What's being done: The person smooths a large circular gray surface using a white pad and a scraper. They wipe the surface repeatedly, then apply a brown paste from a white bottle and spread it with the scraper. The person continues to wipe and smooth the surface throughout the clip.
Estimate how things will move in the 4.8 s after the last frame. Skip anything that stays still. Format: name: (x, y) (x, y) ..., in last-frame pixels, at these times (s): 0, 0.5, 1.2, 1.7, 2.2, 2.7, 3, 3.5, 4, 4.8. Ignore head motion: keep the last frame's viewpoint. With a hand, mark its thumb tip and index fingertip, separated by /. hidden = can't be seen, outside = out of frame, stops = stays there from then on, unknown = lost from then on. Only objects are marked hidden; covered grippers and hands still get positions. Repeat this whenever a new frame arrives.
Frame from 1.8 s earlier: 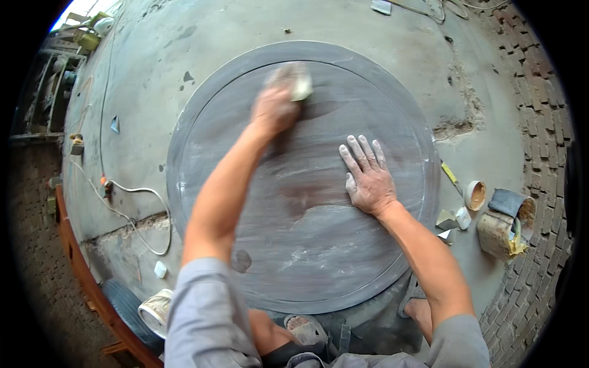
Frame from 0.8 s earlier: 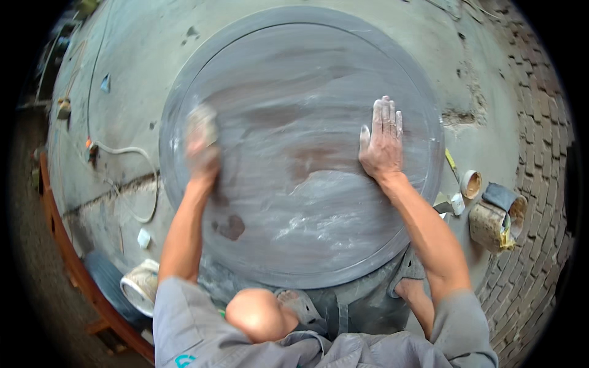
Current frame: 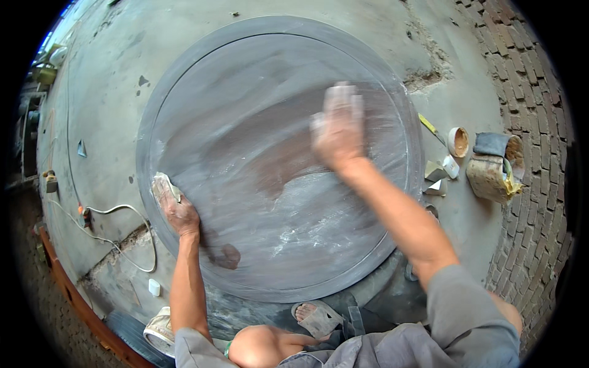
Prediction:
folded white sandpaper pad: (166, 188) (168, 186) (264, 193) (338, 121) (289, 119) (340, 95) (255, 125) (264, 116) (315, 95) (255, 144)
left hand: (175, 190)/(161, 177) (177, 190)/(162, 176) (251, 201)/(248, 197) (232, 189)/(224, 181) (195, 202)/(182, 186) stops
right hand: (315, 118)/(333, 89) (353, 101)/(367, 76) (279, 201)/(273, 178) (332, 136)/(325, 119) (305, 129)/(291, 106) (337, 116)/(327, 90) (271, 139)/(261, 116) (265, 137)/(250, 115) (306, 117)/(287, 98) (270, 154)/(252, 136)

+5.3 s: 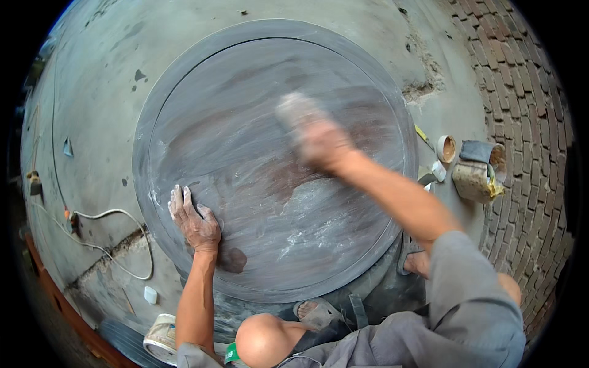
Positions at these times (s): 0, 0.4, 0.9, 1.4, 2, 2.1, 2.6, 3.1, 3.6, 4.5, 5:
folded white sandpaper pad: (294, 112) (298, 51) (360, 51) (412, 106) (415, 116) stops
white glue bottle: (439, 171) (439, 171) (439, 171) (439, 171) (439, 171) (439, 171) (439, 171) (439, 171) (441, 168) (442, 177) (466, 124)
left hand: (201, 206)/(187, 186) (199, 208)/(184, 188) (197, 208)/(184, 189) (221, 159)/(193, 146) (382, 127)/(367, 95) (358, 122)/(338, 93) (219, 172)/(202, 158) (248, 185)/(224, 173) (250, 187)/(227, 173) (254, 190)/(233, 175) (247, 191)/(222, 179)
right hand: (301, 133)/(290, 108) (278, 69)/(291, 41) (351, 67)/(354, 52) (416, 118)/(418, 99) (437, 142)/(435, 122) (440, 145)/(438, 125) (434, 195)/(433, 189) (437, 174)/(432, 180) (438, 169)/(434, 173) (432, 180)/(437, 176) (459, 124)/(450, 122)

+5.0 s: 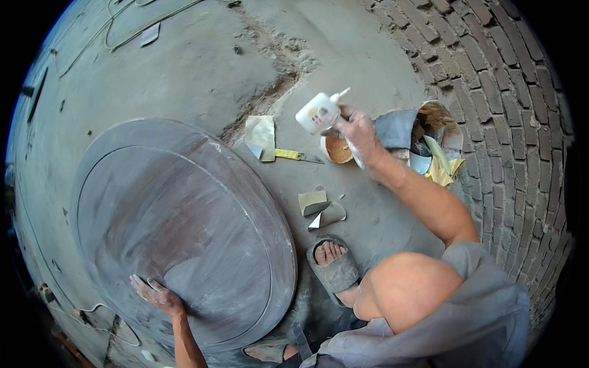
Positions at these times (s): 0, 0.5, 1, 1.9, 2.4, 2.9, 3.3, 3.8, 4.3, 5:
white glue bottle: (319, 113) (284, 14) (271, 84) (320, 75) (318, 83) (298, 110) stops
white glue bottle: (148, 356) (148, 356) (148, 356) (148, 356) (148, 356) (150, 341) (153, 349) (152, 346) (209, 332) (171, 226)
left hand: (151, 280)/(135, 276) (152, 279)/(136, 275) (154, 274)/(139, 268) outside/(201, 366) (193, 361)/(187, 361) (144, 338)/(160, 348) (148, 347)/(153, 352) (154, 343)/(145, 341) (216, 335)/(198, 323) (159, 289)/(141, 286)
right hand: (322, 112)/(319, 111) (310, 16)/(301, 8) (276, 102)/(270, 88) (336, 68)/(336, 63) (333, 71)/(336, 58) (350, 81)/(345, 69) (294, 133)/(293, 122) (181, 296)/(168, 289) (227, 318)/(218, 309) (175, 233)/(181, 221)

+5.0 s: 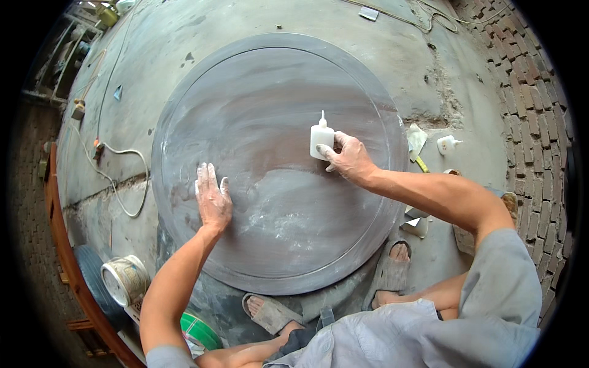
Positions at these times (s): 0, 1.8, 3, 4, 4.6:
white glue bottle: (322, 140) (305, 128) (270, 130) (249, 134) (317, 129)
right hand: (318, 147)/(323, 145) (303, 128)/(302, 137) (267, 131)/(269, 137) (247, 136)/(250, 141) (315, 130)/(316, 136)

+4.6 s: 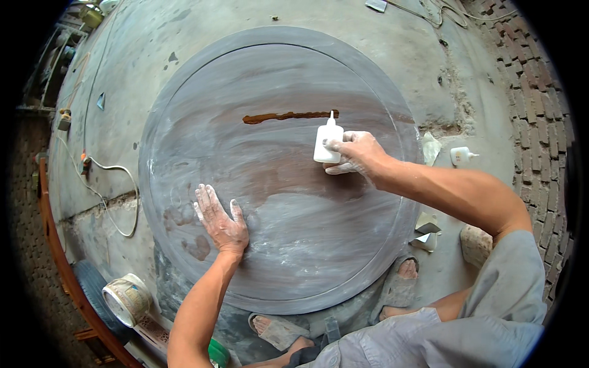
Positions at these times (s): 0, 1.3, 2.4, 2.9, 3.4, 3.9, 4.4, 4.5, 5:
folded white sandpaper pad: (431, 147) (431, 147) (431, 147) (431, 147) (431, 147) (444, 157) (436, 124) (419, 137) (408, 121)
white glue bottle: (329, 143) (343, 139) (475, 181) (457, 196) (465, 198) stops
right hand: (325, 143)/(325, 148) (342, 136)/(339, 143) (474, 184)/(479, 178) (461, 202)/(463, 202) (439, 196)/(437, 189) (442, 164)/(447, 150) (449, 145)/(445, 125) (435, 145)/(430, 132) (412, 122)/(407, 107)

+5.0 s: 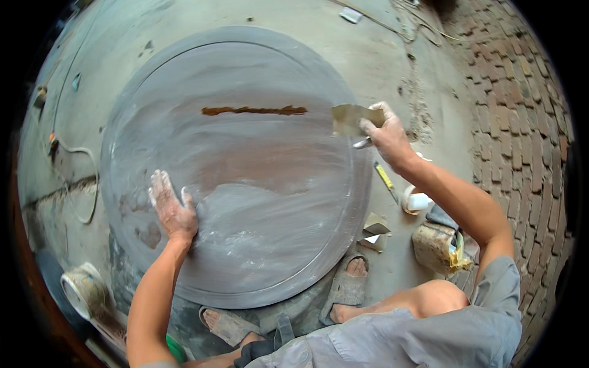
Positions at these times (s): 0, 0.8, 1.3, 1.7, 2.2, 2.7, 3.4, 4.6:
folded white sandpaper pad: (355, 121) (311, 161) (238, 142) (212, 122) (281, 120) (295, 121) (226, 121) (316, 126)
right hand: (361, 123)/(358, 109) (334, 176)/(309, 160) (258, 152)/(231, 131) (220, 138)/(208, 112) (291, 140)/(279, 110) (298, 145)/(292, 113) (234, 144)/(225, 110) (310, 150)/(309, 117)

